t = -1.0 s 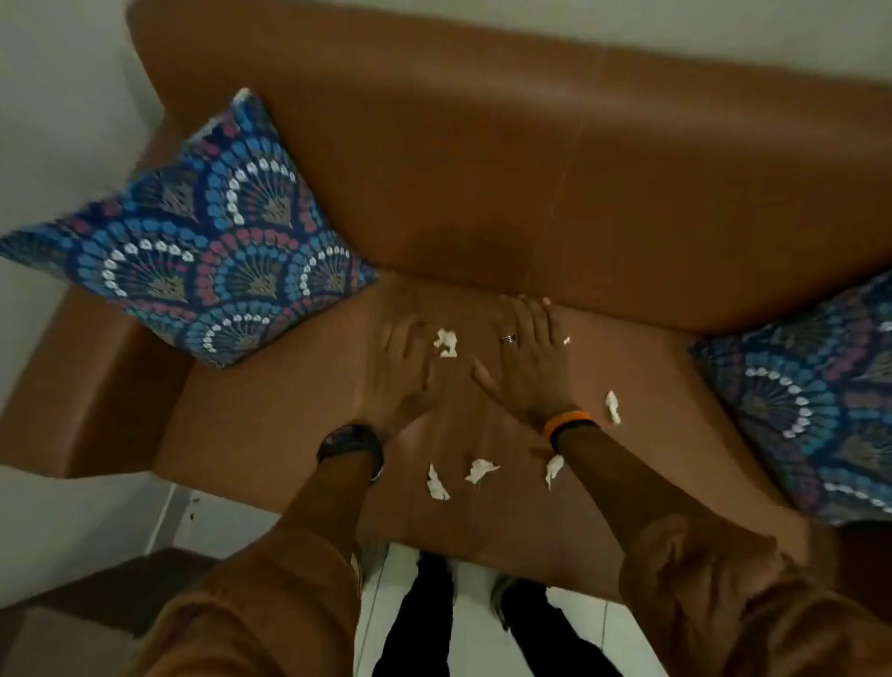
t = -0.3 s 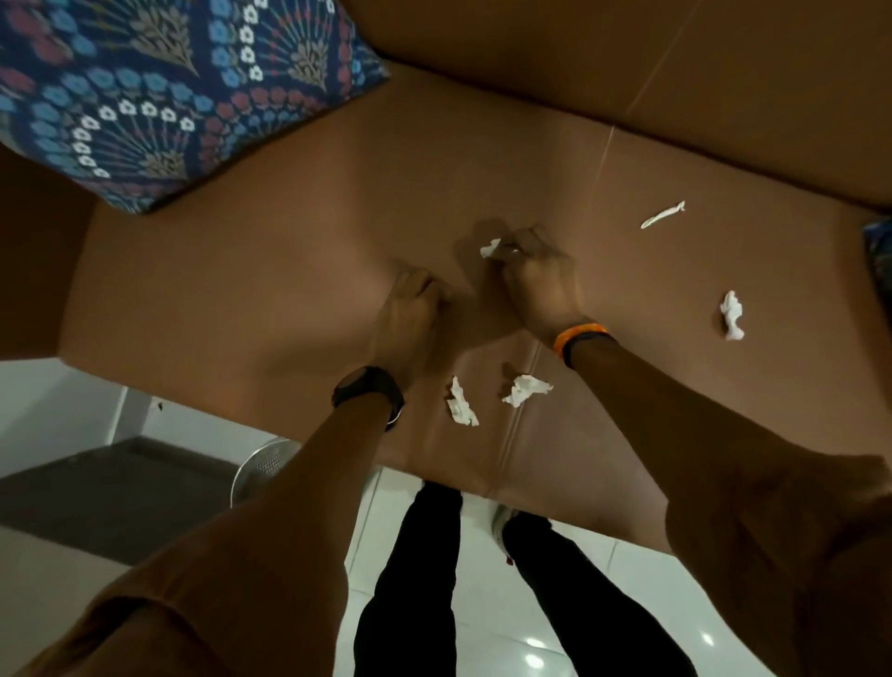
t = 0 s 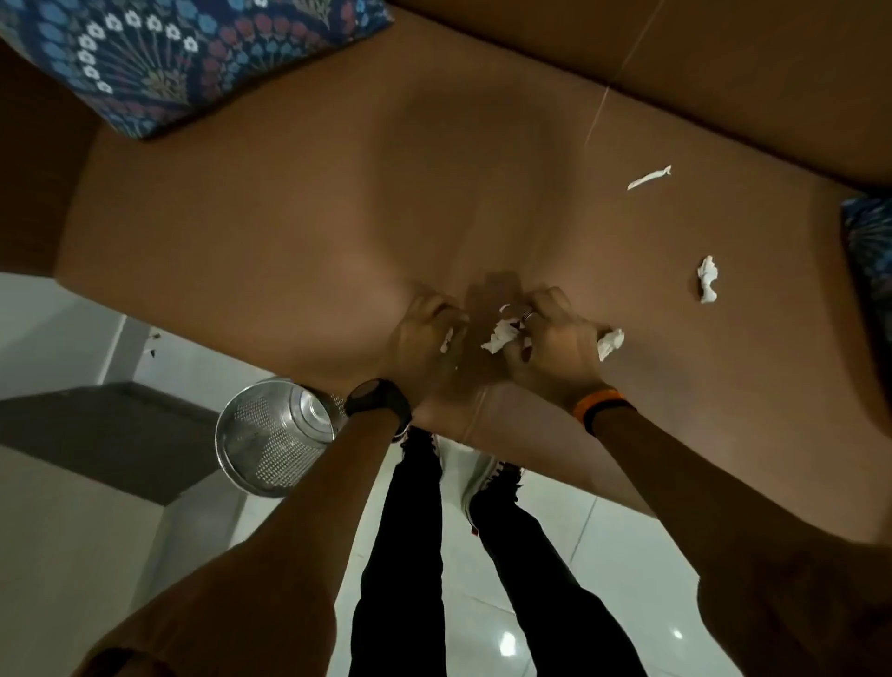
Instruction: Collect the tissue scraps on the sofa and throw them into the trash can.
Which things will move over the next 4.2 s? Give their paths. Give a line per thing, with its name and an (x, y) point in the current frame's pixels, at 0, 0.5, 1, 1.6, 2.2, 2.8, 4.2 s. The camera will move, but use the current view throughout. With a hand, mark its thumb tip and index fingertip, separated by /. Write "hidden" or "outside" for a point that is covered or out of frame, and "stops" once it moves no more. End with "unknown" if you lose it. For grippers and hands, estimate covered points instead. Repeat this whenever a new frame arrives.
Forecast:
crumpled white tissue scrap: (447, 339) (338, 391) (254, 431) hidden hidden hidden hidden
crumpled white tissue scrap: (502, 335) (435, 384) (268, 439) hidden hidden hidden hidden
crumpled white tissue scrap: (609, 343) (609, 343) (609, 343) (609, 343) (616, 357) (668, 280) hidden
crumpled white tissue scrap: (708, 279) (708, 279) (708, 279) (708, 279) (708, 279) (675, 253) hidden
thin white tissue strip: (649, 177) (649, 177) (649, 177) (649, 177) (649, 177) (655, 208) hidden
left hand: (454, 332)/(460, 326) (395, 385)/(409, 387) (248, 440)/(252, 424) (311, 426)/(304, 402) (618, 255)/(642, 232) (633, 212)/(641, 217) (190, 375)/(135, 341)
right hand: (520, 340)/(519, 325) (454, 373)/(454, 382) (279, 429)/(276, 423) (343, 419)/(342, 422) (629, 359)/(624, 342) (685, 274)/(676, 260) (197, 367)/(176, 320)

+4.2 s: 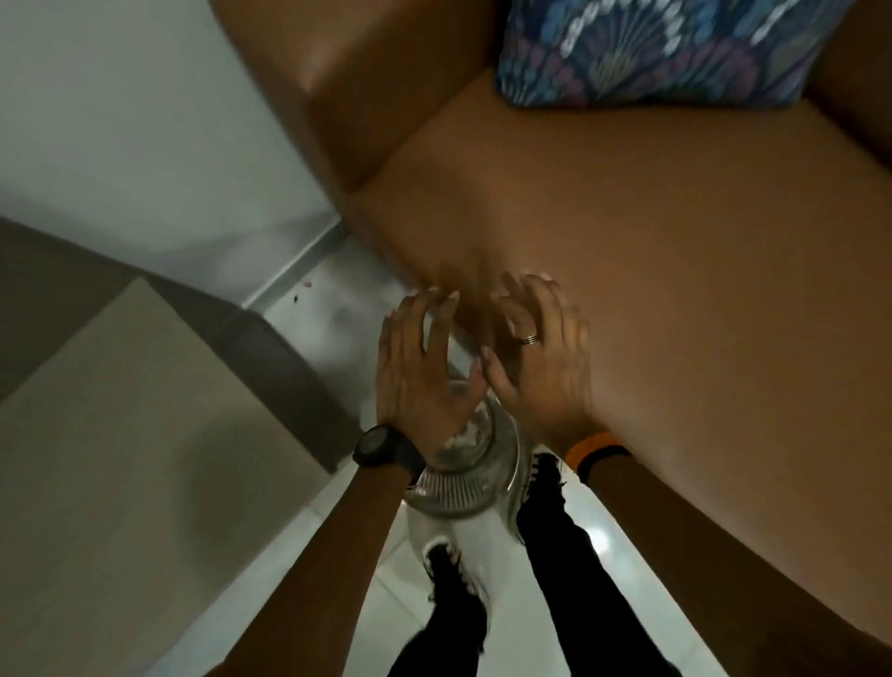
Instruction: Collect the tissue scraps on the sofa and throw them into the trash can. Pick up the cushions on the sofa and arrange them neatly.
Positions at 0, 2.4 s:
right hand: (488, 347)/(501, 292) outside

